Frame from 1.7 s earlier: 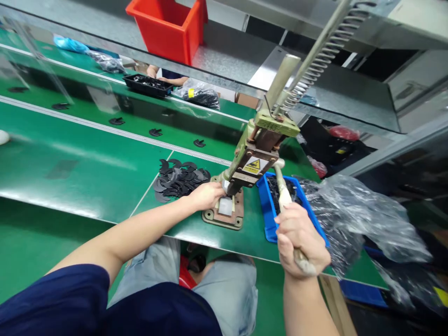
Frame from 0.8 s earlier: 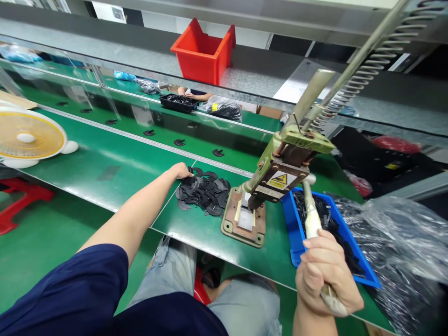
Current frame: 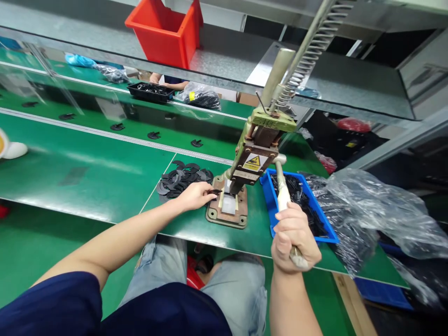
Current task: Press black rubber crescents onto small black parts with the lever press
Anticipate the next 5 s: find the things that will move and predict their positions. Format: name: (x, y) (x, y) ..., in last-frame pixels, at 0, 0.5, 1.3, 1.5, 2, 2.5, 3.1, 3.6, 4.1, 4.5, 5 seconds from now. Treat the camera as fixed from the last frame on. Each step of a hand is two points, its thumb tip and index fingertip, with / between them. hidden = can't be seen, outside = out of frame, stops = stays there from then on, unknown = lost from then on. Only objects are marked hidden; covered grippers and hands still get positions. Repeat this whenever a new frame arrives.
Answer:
black rubber crescent: (215, 192) (226, 189) (229, 193) stops
black rubber crescent: hidden hidden hidden hidden (175, 163) (181, 175) (210, 191) (219, 193) stops
left hand: (215, 197)/(212, 197) (228, 192)/(221, 192) (220, 186)/(220, 185) (185, 161)/(190, 158) (169, 165)/(173, 163) (178, 178)/(181, 176) (213, 187)/(207, 191) (224, 189)/(217, 191) (226, 192)/(218, 192) (228, 193)/(218, 190) (227, 194)/(221, 191)

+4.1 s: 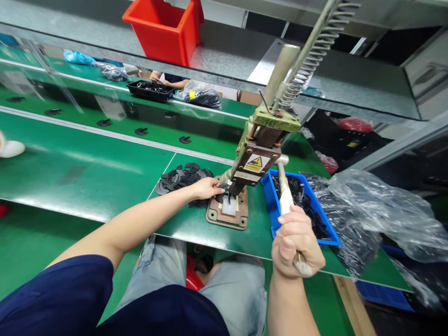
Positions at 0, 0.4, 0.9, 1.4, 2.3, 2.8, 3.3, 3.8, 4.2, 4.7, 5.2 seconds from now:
press lever with wrapped handle: (287, 206) (287, 206) (286, 204) (336, 193) (361, 168) stops
small black plastic part: hidden hidden hidden hidden (232, 248) (227, 246) (223, 241) (207, 137) (205, 142) stops
black rubber crescent: (230, 196) (230, 196) (230, 196) (229, 194) (229, 241) (228, 231) (220, 229) (207, 136) (205, 141) stops
black rubber crescent: (221, 195) (220, 194) (219, 194) (220, 198) (212, 244) (218, 250) (211, 249) (206, 140) (204, 144) stops
small black plastic part: hidden hidden hidden hidden hidden hidden hidden hidden hidden (297, 205) (274, 230)
left hand: (226, 192)/(218, 192) (228, 194)/(218, 191) (227, 195)/(222, 192) (227, 193)/(220, 193) (232, 229)/(222, 232) (232, 228)/(215, 227) (227, 228)/(224, 231) (206, 144)/(206, 139) (166, 165)/(165, 167) (148, 181)/(146, 187) (171, 201)/(169, 196)
right hand: (284, 236)/(281, 247) (285, 235)/(282, 246) (285, 234)/(282, 246) (336, 205)/(342, 194) (228, 230)/(229, 233) (230, 240)/(227, 234) (232, 242)/(229, 232) (255, 222)/(257, 217) (261, 230)/(254, 232) (295, 203)/(300, 202) (274, 236)/(279, 225)

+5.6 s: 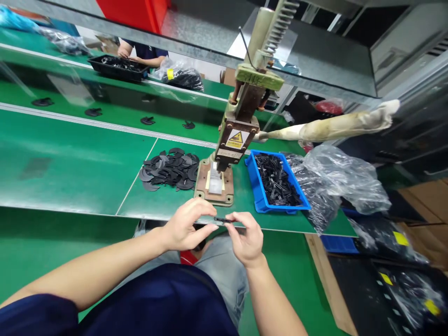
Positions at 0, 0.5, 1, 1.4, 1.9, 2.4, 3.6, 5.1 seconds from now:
press lever with wrapped handle: (326, 129) (326, 129) (326, 129) (327, 133) (266, 173) stops
small black plastic part: (224, 220) (220, 224) (210, 175) (218, 175) (214, 170) hidden hidden hidden
black rubber crescent: hidden hidden hidden hidden hidden (180, 149) (212, 168) (216, 174)
left hand: (214, 227)/(217, 216) (217, 223)/(211, 223) (210, 176)/(210, 177) (214, 175)/(216, 178) (207, 169)/(210, 169) (175, 151)/(182, 148) (219, 173)/(211, 173) (186, 151)/(182, 143)
right hand: (228, 225)/(233, 213) (221, 228)/(220, 219) (302, 167)/(345, 133) (316, 129)/(306, 149) (263, 201)/(259, 209) stops

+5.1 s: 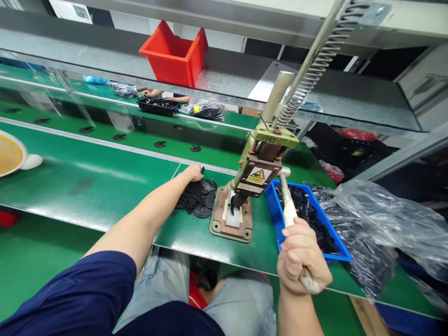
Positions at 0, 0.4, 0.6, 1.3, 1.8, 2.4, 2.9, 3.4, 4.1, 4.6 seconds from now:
press lever with wrapped handle: (291, 219) (291, 217) (290, 218) (289, 217) (289, 218) (289, 218) (289, 216) (318, 219) (359, 184) (359, 184)
small black plastic part: hidden hidden hidden hidden hidden hidden hidden hidden (233, 250) (242, 262)
black rubber crescent: (233, 205) (233, 205) (233, 205) (233, 205) (233, 205) (233, 205) (233, 205) (233, 204) (235, 247) (238, 253)
black rubber crescent: (202, 171) (205, 186) (217, 208) (226, 210) (223, 207) (224, 206) (223, 206) (224, 209) (219, 249) (225, 256)
left hand: (203, 177)/(200, 170) (205, 188)/(205, 185) (217, 209)/(214, 208) (233, 204)/(226, 203) (230, 204)/(225, 201) (231, 205)/(224, 201) (230, 205)/(223, 200) (231, 206)/(224, 202) (237, 240)/(227, 235) (241, 243)/(230, 240)
right hand: (290, 250)/(285, 260) (290, 252)/(285, 261) (290, 252)/(285, 260) (290, 251)/(285, 260) (290, 251)/(285, 260) (291, 252)/(285, 260) (293, 250)/(286, 261) (325, 234)/(322, 232) (230, 239)/(233, 239) (237, 247)/(237, 245)

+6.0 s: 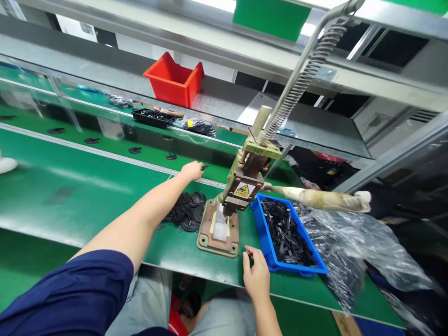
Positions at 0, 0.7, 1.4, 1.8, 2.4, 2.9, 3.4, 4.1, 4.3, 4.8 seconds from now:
press lever with wrapped handle: (316, 198) (316, 198) (316, 198) (316, 198) (316, 198) (316, 198) (313, 197) (268, 228) stops
small black plastic part: (204, 166) (193, 170) stops
black rubber crescent: (204, 165) (193, 169) stops
black rubber crescent: (202, 169) (192, 172) stops
small black plastic part: hidden (284, 242) (277, 244) (223, 279) (219, 282) (215, 280) (215, 215) (218, 217) hidden hidden
left hand: (202, 172)/(202, 168) (139, 196)/(137, 201) unknown
right hand: (244, 253)/(244, 249) (280, 247)/(278, 242) (278, 251)/(278, 240) (227, 286)/(233, 268) (223, 289)/(230, 270) (220, 287)/(218, 268) (322, 217)/(338, 183) (267, 258)/(265, 269) stops

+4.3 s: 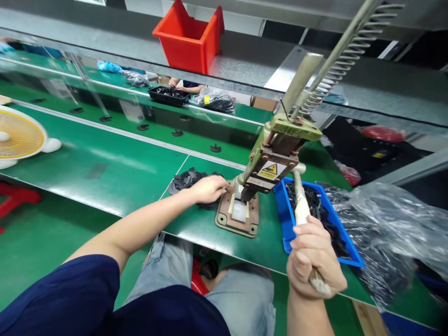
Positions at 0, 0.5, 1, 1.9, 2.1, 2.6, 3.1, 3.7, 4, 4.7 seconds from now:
black rubber crescent: hidden (193, 172) (197, 166) (238, 198) (240, 199) (239, 199) (242, 202) stops
black rubber crescent: hidden hidden hidden hidden hidden hidden hidden (217, 178) (218, 177) (232, 196)
left hand: (224, 189)/(228, 186) (198, 173)/(192, 169) (201, 164)/(198, 165) (237, 196)/(231, 198) (242, 199)/(233, 198) (244, 203)/(238, 200) (200, 174)/(204, 170) (208, 180)/(215, 180) (215, 183)/(213, 178) (237, 197)/(229, 195)

